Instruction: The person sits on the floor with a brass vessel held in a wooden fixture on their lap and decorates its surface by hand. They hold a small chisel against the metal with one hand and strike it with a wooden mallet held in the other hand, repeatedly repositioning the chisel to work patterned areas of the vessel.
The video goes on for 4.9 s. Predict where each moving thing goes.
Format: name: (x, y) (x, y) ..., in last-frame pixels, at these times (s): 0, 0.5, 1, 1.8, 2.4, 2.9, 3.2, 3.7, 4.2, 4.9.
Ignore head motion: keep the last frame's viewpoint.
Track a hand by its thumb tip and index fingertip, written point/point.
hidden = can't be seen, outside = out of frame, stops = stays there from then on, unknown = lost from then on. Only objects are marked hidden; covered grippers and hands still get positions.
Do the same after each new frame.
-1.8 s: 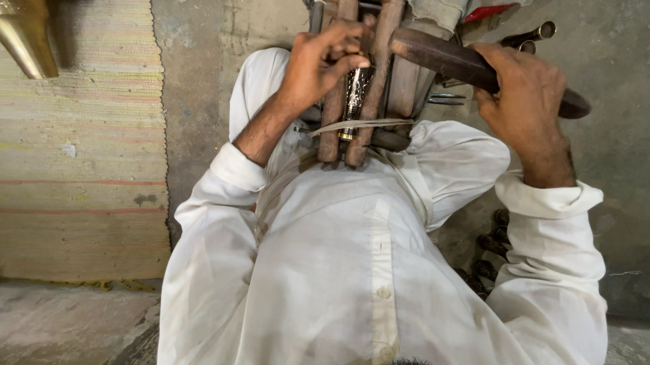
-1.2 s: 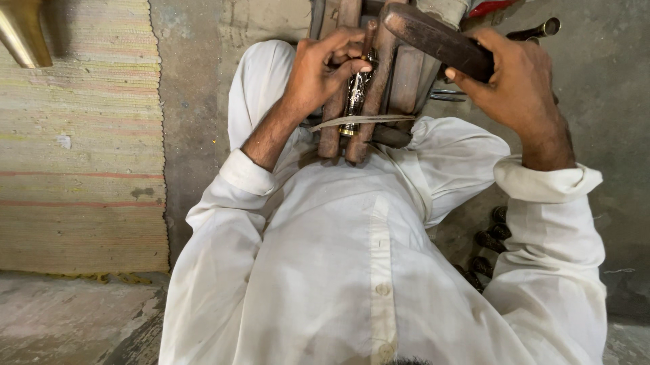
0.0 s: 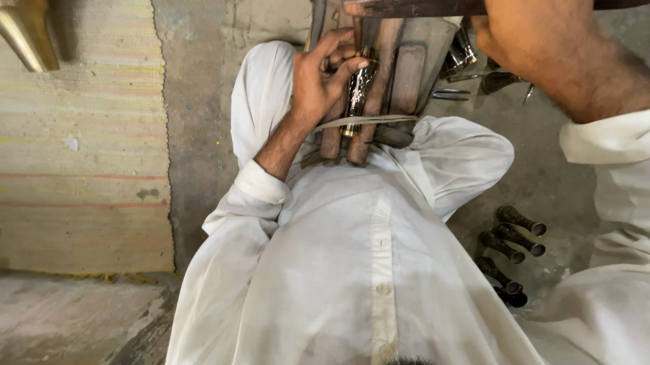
dark wooden mallet: hidden outside (486, 11) (497, 30) (482, 38) (488, 29) (496, 43) (487, 44) (482, 56) (481, 57)
small chisel: (357, 38) (358, 39) (361, 39) (374, 51) (373, 50) (375, 53) (375, 53) (376, 66) stops
left hand: (365, 59)/(353, 27) (365, 62)/(355, 29) (363, 66)/(354, 37) (369, 76)/(369, 44) (368, 75)/(371, 42) (370, 74)/(376, 41) (367, 75)/(372, 44) (366, 86)/(372, 57) stops

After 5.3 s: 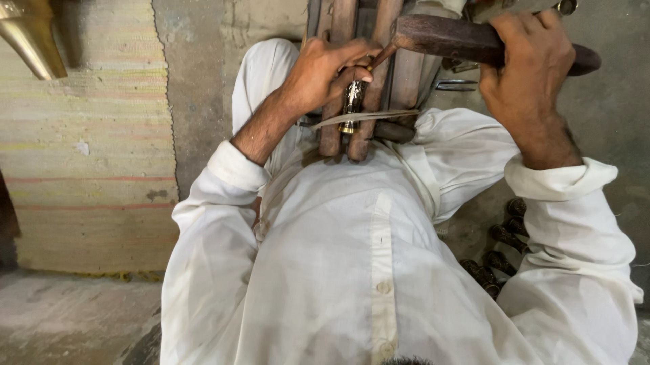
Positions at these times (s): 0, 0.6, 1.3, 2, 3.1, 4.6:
dark wooden mallet: (496, 46) (498, 57) (493, 46) (493, 31) (505, 63) (518, 24)
small chisel: (381, 58) (367, 48) (376, 69) (377, 67) (351, 60) (382, 37)
left hand: (373, 75)/(380, 47) (361, 69)/(364, 38) (362, 81)/(373, 58) (363, 80)/(376, 55) (353, 71)/(351, 47) (379, 57)/(382, 25)
right hand: (490, 57)/(498, 40) (490, 70)/(497, 53) (497, 53)/(499, 38) (500, 61)/(501, 42) (503, 72)/(501, 52) (511, 33)/(510, 4)

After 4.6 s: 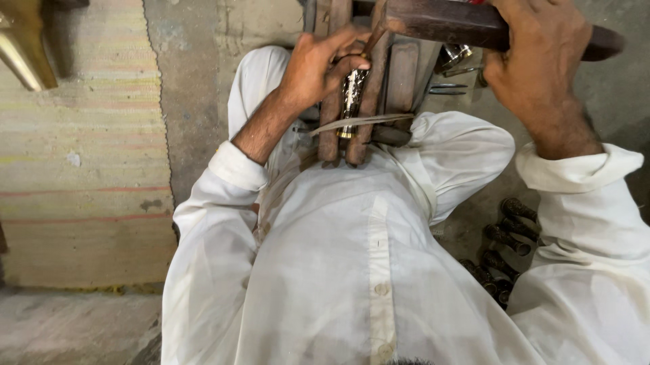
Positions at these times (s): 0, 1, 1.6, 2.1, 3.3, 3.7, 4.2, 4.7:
dark wooden mallet: (503, 28) (513, 29) (489, 35) (492, 24) (523, 10) (484, 35) (495, 29) (492, 24)
right hand: (497, 37)/(494, 9) (510, 42)/(507, 20) (482, 53)/(491, 29) (490, 30)/(484, 5) (492, 25)/(506, 0) (478, 48)/(479, 22) (498, 38)/(490, 15) (503, 41)/(496, 19)

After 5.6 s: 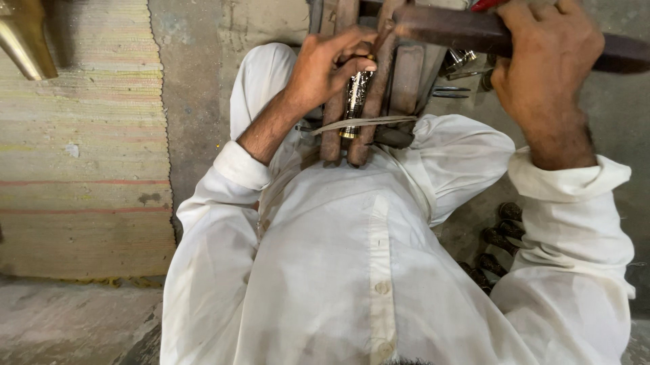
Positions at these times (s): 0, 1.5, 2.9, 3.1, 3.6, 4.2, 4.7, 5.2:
dark wooden mallet: (523, 39) (479, 46) (479, 10) (477, 5) (486, 8) (488, 9) (503, 14) (493, 21)
small chisel: (380, 43) (333, 30) (351, 45) (354, 44) (360, 46) (361, 42) (341, 33) (364, 45)
left hand: (372, 66)/(375, 33) (344, 55)/(330, 25) (356, 60)/(343, 40) (357, 60)/(347, 40) (361, 62)/(351, 38) (361, 60)/(352, 34) (349, 49)/(337, 22) (364, 64)/(357, 34)
right hand: (511, 51)/(510, 31) (465, 60)/(474, 38) (482, 26)/(485, 17) (482, 17)/(489, 11) (491, 29)/(494, 12) (482, 31)/(497, 13) (497, 32)/(494, 10) (470, 25)/(487, 11)

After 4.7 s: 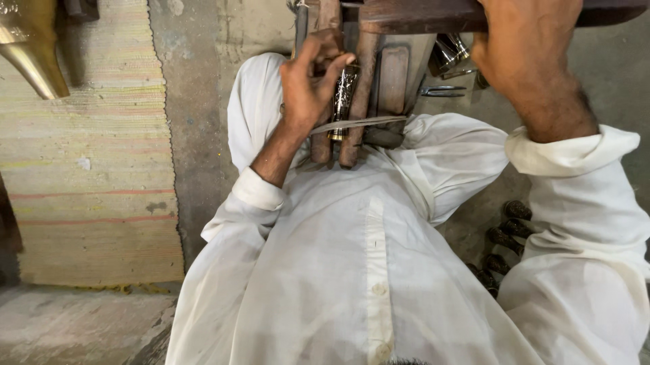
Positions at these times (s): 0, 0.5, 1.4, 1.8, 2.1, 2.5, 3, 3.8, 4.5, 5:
dark wooden mallet: (498, 14) (488, 22) (480, 18) (487, 18) (495, 23) (468, 40) (479, 24) (488, 35) (481, 50) (444, 86)
small chisel: (339, 43) (362, 53) (366, 51) (367, 51) (364, 51) (367, 55) (371, 53) (375, 55) (346, 40) (371, 60)
left hand: (348, 57)/(334, 32) (363, 71)/(355, 43) (365, 72)/(358, 47) (365, 73)/(360, 44) (364, 74)/(357, 44) (365, 79)/(364, 47) (368, 77)/(365, 52) (372, 75)/(372, 48) (351, 64)/(345, 37) (366, 82)/(367, 49)
right hand: (493, 32)/(489, 11) (465, 27)/(481, 12) (465, 29)/(472, 12) (474, 38)/(477, 14) (486, 34)/(487, 11) (454, 48)/(464, 29) (466, 41)/(473, 14) (481, 46)/(485, 30) (466, 65)/(480, 46) (422, 105)/(433, 91)

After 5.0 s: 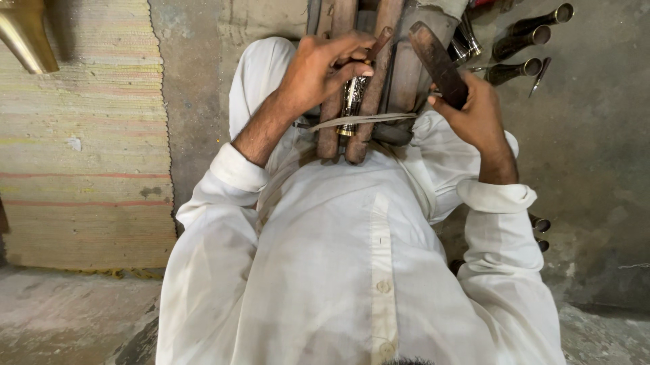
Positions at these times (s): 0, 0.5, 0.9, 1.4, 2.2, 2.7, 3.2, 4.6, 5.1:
dark wooden mallet: (449, 79) (500, 30) (500, 34) (498, 43) (436, 122) (432, 125) (428, 126) (490, 49) (515, 39)
small chisel: (377, 48) (380, 42) (380, 45) (375, 57) (343, 28) (361, 31) (303, 46) (365, 74) (371, 67)
left hand: (370, 71)/(374, 36) (374, 66)/(375, 34) (375, 68)/(380, 34) (373, 78)/(374, 49) (346, 41)/(357, 20) (380, 56)/(365, 21) (311, 52)/(312, 39) (365, 87)/(359, 59) (369, 87)/(363, 57)
right hand: (426, 97)/(438, 83) (500, 47)/(494, 18) (499, 48)/(498, 28) (478, 61)/(498, 44) (412, 102)/(412, 102) (408, 104)/(410, 103) (404, 106)/(407, 104) (488, 59)/(490, 38) (511, 58)/(508, 35)

